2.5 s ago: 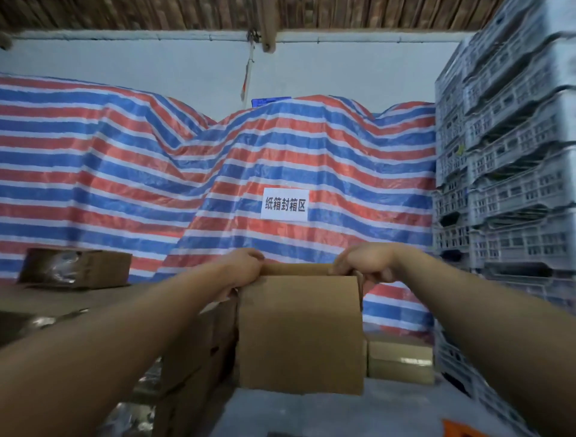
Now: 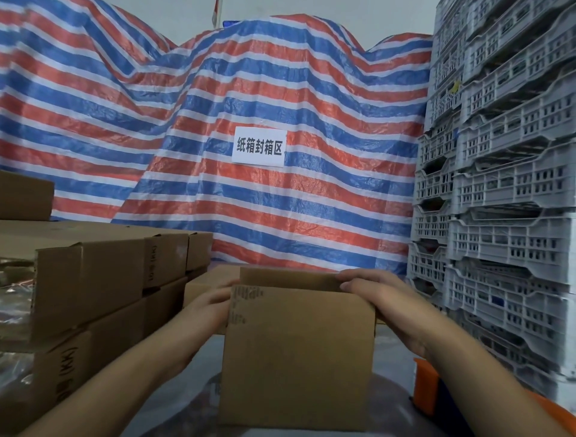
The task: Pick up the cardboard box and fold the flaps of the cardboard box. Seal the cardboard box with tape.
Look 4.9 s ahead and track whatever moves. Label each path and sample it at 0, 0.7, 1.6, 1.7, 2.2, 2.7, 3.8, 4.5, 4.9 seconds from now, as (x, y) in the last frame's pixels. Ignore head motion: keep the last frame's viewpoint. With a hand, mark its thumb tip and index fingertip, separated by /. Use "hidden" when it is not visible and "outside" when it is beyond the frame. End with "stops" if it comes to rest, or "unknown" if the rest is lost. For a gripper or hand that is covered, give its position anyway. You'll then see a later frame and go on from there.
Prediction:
brown cardboard box: (299, 351) (295, 350) (295, 349) (294, 349) (293, 352) (292, 356) (292, 363) stops
left hand: (247, 297)/(258, 289) (249, 275)/(264, 275) (229, 265)/(252, 278) (250, 274)/(257, 278) (249, 296)/(246, 270) (251, 303)/(256, 272) (309, 273)/(300, 255) (358, 358)/(331, 305) (354, 347)/(322, 317)
right hand: (338, 283)/(328, 282) (367, 281)/(359, 285) (364, 271)/(328, 288) (355, 271)/(326, 298) (341, 288)/(329, 311) (341, 309)/(341, 283) (334, 306)/(323, 304) (336, 303)/(323, 302) (389, 289)/(405, 308)

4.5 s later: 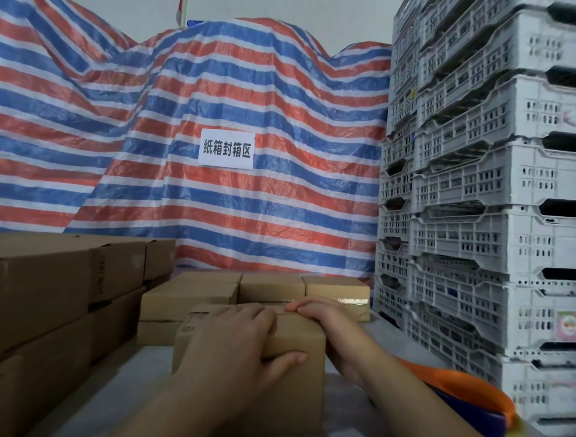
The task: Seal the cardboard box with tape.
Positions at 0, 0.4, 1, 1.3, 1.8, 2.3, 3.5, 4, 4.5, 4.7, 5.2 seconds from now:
brown cardboard box: (250, 369) (246, 375) (238, 380) (236, 382) (233, 387) (231, 383) (192, 385) stops
orange and blue tape dispenser: (459, 401) (459, 401) (420, 412) (410, 410) (390, 393) (280, 268) (255, 278) (252, 278) (277, 281) (278, 285) (255, 292)
left hand: (309, 359)/(288, 307) (306, 349)/(279, 320) (302, 353)/(275, 327) (303, 354)/(277, 325) (304, 355)/(278, 323) (302, 353)/(274, 327) (212, 262)/(219, 265) (203, 271)/(208, 251) (195, 294)/(203, 271) (196, 287)/(201, 276) (164, 303)/(177, 294)
right hand: (293, 305)/(282, 305) (344, 288)/(359, 305) (395, 377)/(429, 381) (388, 375)/(391, 360) (381, 364)/(415, 391) (305, 214)/(298, 249) (259, 231)/(267, 257) (254, 231)/(261, 255) (268, 241)/(282, 265) (268, 243)/(283, 266) (240, 245)/(253, 266)

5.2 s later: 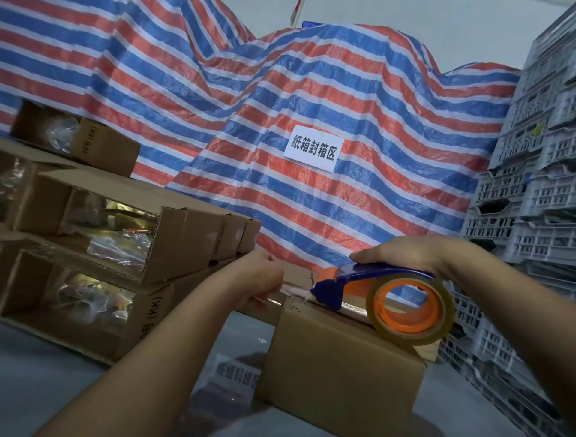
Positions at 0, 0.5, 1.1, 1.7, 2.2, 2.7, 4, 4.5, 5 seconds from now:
brown cardboard box: (340, 366) (340, 366) (340, 366) (340, 366) (343, 368) (360, 372) (387, 388) (403, 391) (421, 392)
orange and blue tape dispenser: (392, 301) (384, 300) (382, 299) (381, 299) (380, 300) (406, 304) (471, 354) (482, 388) (494, 423)
left hand: (275, 279)/(287, 276) (273, 283)/(278, 280) (275, 294)/(278, 296) (284, 264)/(286, 277) (295, 289)/(283, 311) (299, 297)/(289, 316) (375, 344)/(353, 307) (389, 349)/(347, 331) (446, 395)/(432, 332)
right hand: (352, 248)/(357, 271) (342, 252)/(349, 270) (348, 275)/(336, 272) (347, 280)/(338, 279) (348, 282)/(339, 280) (364, 261)/(372, 285) (425, 293)/(430, 321) unknown

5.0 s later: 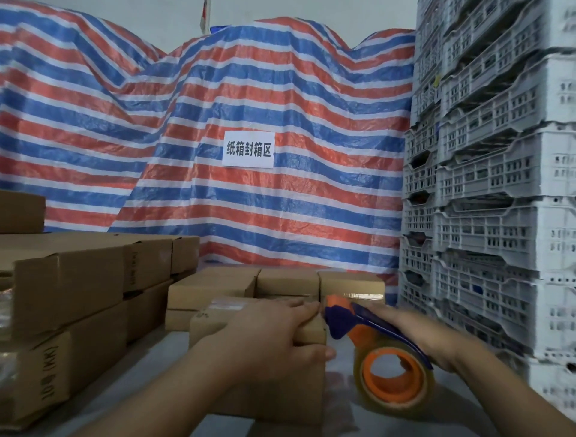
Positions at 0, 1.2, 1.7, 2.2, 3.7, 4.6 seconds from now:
brown cardboard box: (258, 359) (257, 357) (258, 358) (258, 359) (256, 354) (287, 338)
orange and blue tape dispenser: (383, 359) (422, 330) (403, 373) (443, 379) stops
left hand: (333, 349)/(329, 296) (334, 347)/(331, 300) (335, 348)/(331, 301) (335, 345)/(331, 301) (195, 307)/(196, 304) (261, 313)/(254, 320)
right hand: (366, 300)/(359, 327) (370, 316)/(382, 305) (370, 335)/(405, 354) (418, 241)/(403, 266) (313, 270)/(301, 270) (336, 283)/(318, 302)

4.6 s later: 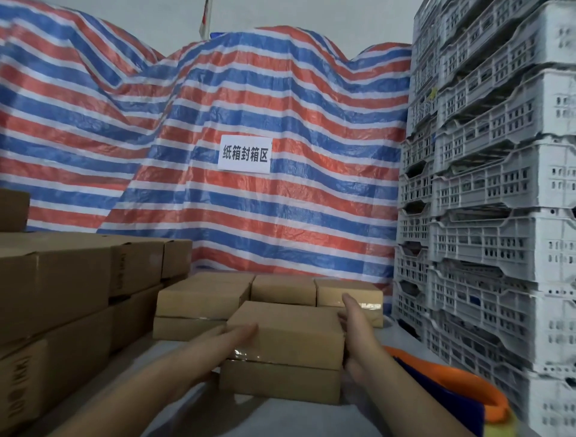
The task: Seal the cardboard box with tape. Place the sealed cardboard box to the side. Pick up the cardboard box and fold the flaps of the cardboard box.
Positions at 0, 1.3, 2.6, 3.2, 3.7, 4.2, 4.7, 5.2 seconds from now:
brown cardboard box: (284, 350) (281, 315) (287, 305) stops
brown cardboard box: (13, 210) (13, 210) (13, 210) (13, 210) (13, 210) outside outside (131, 164)
left hand: (257, 321)/(249, 329) (265, 312)/(252, 284) (159, 343)/(158, 359) (80, 227)/(93, 205) outside outside outside outside/(3, 20)
right hand: (336, 291)/(317, 311) (299, 325)/(306, 293) (281, 372)/(282, 359) (127, 232)/(134, 208) outside outside outside (47, 56)/(104, 34)

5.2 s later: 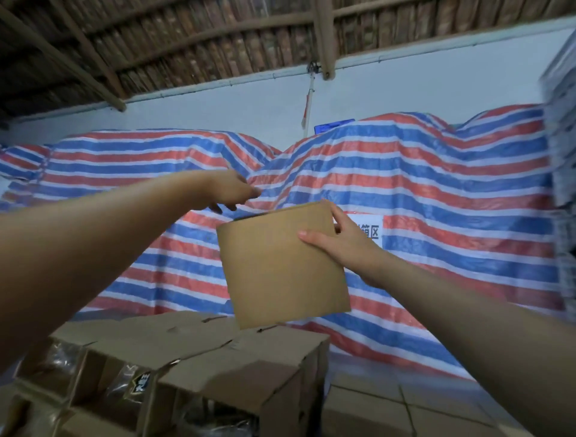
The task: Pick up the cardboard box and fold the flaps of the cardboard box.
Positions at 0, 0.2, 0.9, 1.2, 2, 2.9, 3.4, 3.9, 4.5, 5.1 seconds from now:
brown cardboard box: (284, 264) (362, 304) outside outside outside outside outside outside outside outside
left hand: (260, 188)/(251, 197) (308, 240)/(304, 247) outside/(425, 417) (414, 428)/(429, 429) (404, 424)/(410, 421) (401, 427)/outside unknown
right hand: (296, 233)/(315, 198) (386, 256)/(399, 211) outside outside outside outside outside outside outside outside

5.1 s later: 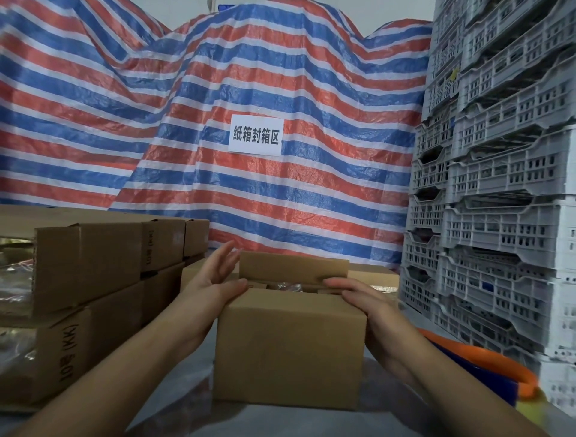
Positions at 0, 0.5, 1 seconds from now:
left hand: (248, 280)/(237, 238) (244, 275)/(252, 280) (249, 245)/(262, 261)
right hand: (338, 291)/(320, 282) (339, 287)/(335, 257) (337, 288)/(321, 286)

